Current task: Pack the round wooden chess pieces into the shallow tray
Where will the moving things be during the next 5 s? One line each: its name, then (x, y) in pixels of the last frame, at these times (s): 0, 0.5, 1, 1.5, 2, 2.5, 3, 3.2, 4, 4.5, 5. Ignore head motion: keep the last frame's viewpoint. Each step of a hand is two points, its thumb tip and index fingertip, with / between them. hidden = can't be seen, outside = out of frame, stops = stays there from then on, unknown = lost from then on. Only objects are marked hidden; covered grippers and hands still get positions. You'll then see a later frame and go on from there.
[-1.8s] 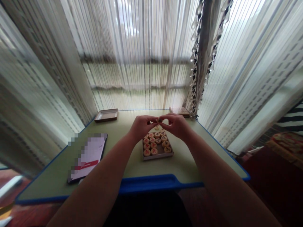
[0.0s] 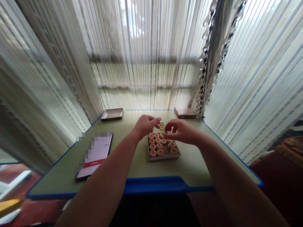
round wooden chess piece: hidden hidden hidden hidden (147, 132) (147, 132) (147, 132) (147, 132) (145, 132) (145, 131) (161, 132)
round wooden chess piece: hidden (162, 126) (162, 124) (165, 123) (163, 138) (163, 137) (162, 138) (163, 138) (163, 138) (164, 141) (164, 141)
left hand: (161, 119)/(160, 125) (165, 126)/(165, 130) (162, 124)/(163, 126) (161, 125)/(162, 125) (147, 117)/(147, 115) (145, 116)/(146, 116) (145, 119)/(146, 118) (143, 129)/(146, 128) (146, 133)/(147, 130) (154, 126)/(151, 129) (162, 132)/(162, 133)
right hand: (166, 136)/(166, 134) (163, 130)/(163, 125) (165, 128)/(162, 122) (164, 127)/(162, 122) (164, 142)/(162, 138) (164, 142)/(162, 138) (164, 143)/(162, 139) (163, 142)/(162, 140) (165, 138)/(163, 137) (163, 132)/(158, 123) (164, 130)/(160, 126)

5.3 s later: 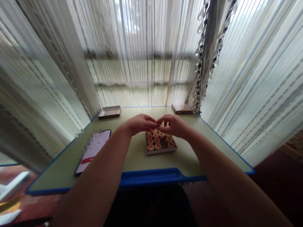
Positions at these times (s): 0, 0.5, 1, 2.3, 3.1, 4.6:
round wooden chess piece: (157, 125) (159, 125) (163, 139) stops
left hand: (157, 126)/(158, 125) (158, 126)/(160, 125) (153, 119)/(155, 118) (159, 120)/(159, 121) (154, 118)/(154, 120) (145, 119)/(140, 122)
right hand: (159, 129)/(157, 125) (161, 131)/(160, 127) (165, 145)/(163, 142) (166, 143)/(164, 143) (163, 132)/(162, 130) (165, 142)/(161, 140)

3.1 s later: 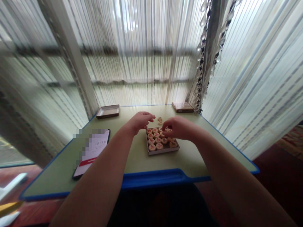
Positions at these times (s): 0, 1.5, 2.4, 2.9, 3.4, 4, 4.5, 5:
round wooden chess piece: (160, 122) (160, 122) (160, 122) (161, 123) (167, 123) (172, 120) (168, 146) (168, 145)
left hand: (155, 117)/(155, 120) (146, 118)/(140, 121) (145, 120)/(141, 121) (146, 120)/(141, 122) (149, 118)/(147, 118) (150, 115)/(149, 120) (146, 120)/(146, 119) (148, 124)/(148, 129)
right hand: (165, 132)/(163, 130) (167, 142)/(162, 140) (166, 128)/(161, 128) (164, 124)/(160, 124) (171, 124)/(166, 124) (171, 126)/(170, 122) (168, 148)/(166, 145) (167, 148)/(164, 147)

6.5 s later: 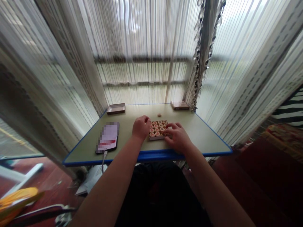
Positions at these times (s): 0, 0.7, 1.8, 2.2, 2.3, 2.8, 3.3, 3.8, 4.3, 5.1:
round wooden chess piece: (159, 115) (159, 115) (159, 115) (159, 115) (159, 115) (160, 114) (162, 115) (164, 133) stops
left hand: (149, 119)/(150, 121) (155, 124)/(157, 124) (153, 123)/(154, 125) (152, 122)/(153, 125) (150, 121)/(152, 124) (144, 117)/(147, 121) (142, 115)/(146, 121) (143, 113)/(147, 122) (145, 115)/(148, 123) (150, 116)/(149, 124)
right hand: (166, 137)/(163, 134) (164, 138)/(165, 134) (164, 138)/(163, 134) (165, 136)/(164, 133) (167, 132)/(164, 130) (160, 115)/(159, 114) (162, 115)/(161, 112) (165, 137)/(163, 134) (165, 136)/(162, 135) (166, 135)/(164, 135)

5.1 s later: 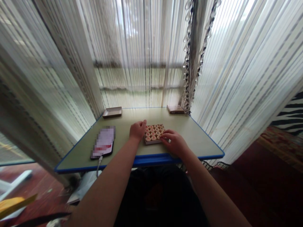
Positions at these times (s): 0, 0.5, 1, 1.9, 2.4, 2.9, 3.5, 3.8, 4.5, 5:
left hand: (145, 120)/(145, 128) (145, 121)/(145, 127) (156, 133)/(156, 133) (159, 133)/(157, 134) (147, 132)/(146, 131) (147, 134)/(148, 133) (146, 132)/(147, 132) (147, 134)/(147, 133) (146, 132)/(147, 132) (146, 131)/(147, 131)
right hand: (162, 139)/(159, 138) (162, 139)/(159, 139) (165, 136)/(164, 136) (166, 136)/(165, 135) (167, 135)/(165, 135) (167, 135)/(165, 131) (167, 135)/(166, 132) (167, 135)/(166, 133) (163, 134)/(161, 133) (165, 134)/(162, 134)

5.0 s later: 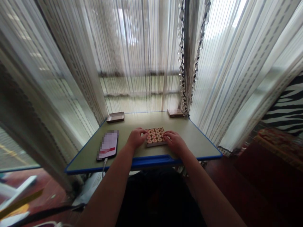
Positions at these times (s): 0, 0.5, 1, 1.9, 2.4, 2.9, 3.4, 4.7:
left hand: (147, 134)/(148, 134) (147, 134)/(148, 135) (147, 133)/(148, 135) (146, 134)/(146, 131) (145, 133)/(147, 130) (147, 130)/(149, 132) (146, 129)/(148, 131) (99, 112)/(106, 116)
right hand: (165, 137)/(162, 136) (163, 140)/(161, 138) (161, 140)/(160, 140) (167, 134)/(167, 130) (167, 136)/(166, 132) (167, 136)/(166, 132) (166, 137)/(165, 134) (126, 115)/(128, 114)

